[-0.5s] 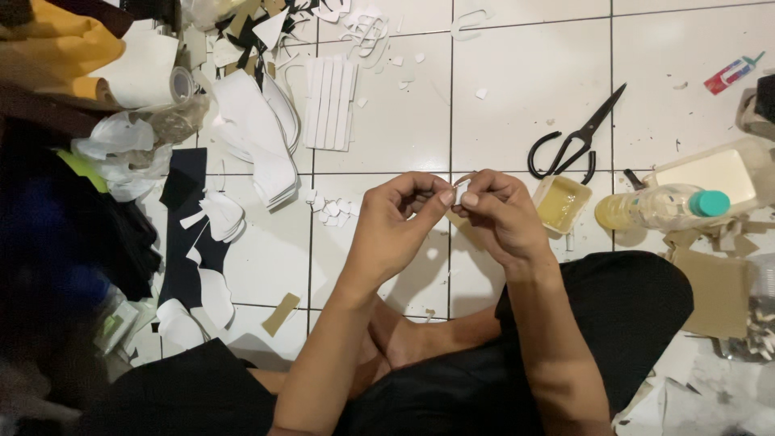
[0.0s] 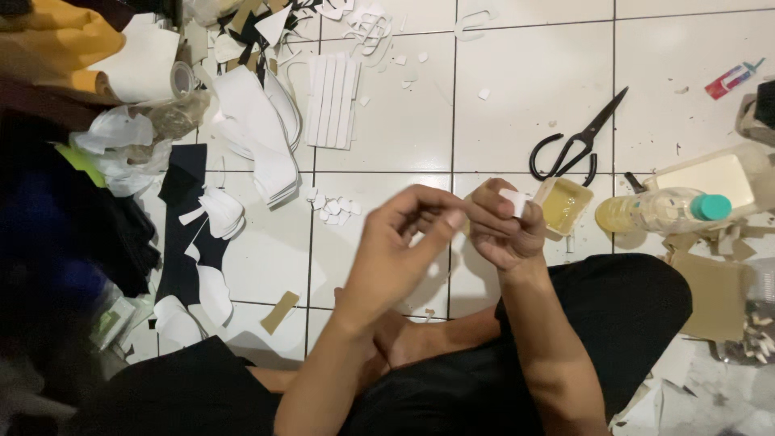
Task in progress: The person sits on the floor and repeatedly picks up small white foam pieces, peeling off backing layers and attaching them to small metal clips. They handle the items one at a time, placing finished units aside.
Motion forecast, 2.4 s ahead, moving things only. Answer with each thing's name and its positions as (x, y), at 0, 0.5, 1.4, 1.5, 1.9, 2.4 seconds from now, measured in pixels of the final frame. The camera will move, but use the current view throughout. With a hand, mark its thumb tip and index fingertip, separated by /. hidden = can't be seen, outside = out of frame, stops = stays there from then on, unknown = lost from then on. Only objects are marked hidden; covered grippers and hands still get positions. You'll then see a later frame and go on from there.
small white foam piece: (513, 201) (467, 196) (471, 211) (473, 212) (465, 222) (458, 212)
left hand: (463, 216)/(461, 200) (473, 217)/(457, 191) (458, 216)/(460, 205) (464, 220)/(462, 205) (458, 229)/(455, 219) (453, 215)/(450, 211)
right hand: (523, 210)/(515, 205) (463, 203)/(472, 204) (467, 219)/(482, 193) (466, 220)/(479, 195) (468, 229)/(476, 207) (463, 224)/(469, 198)

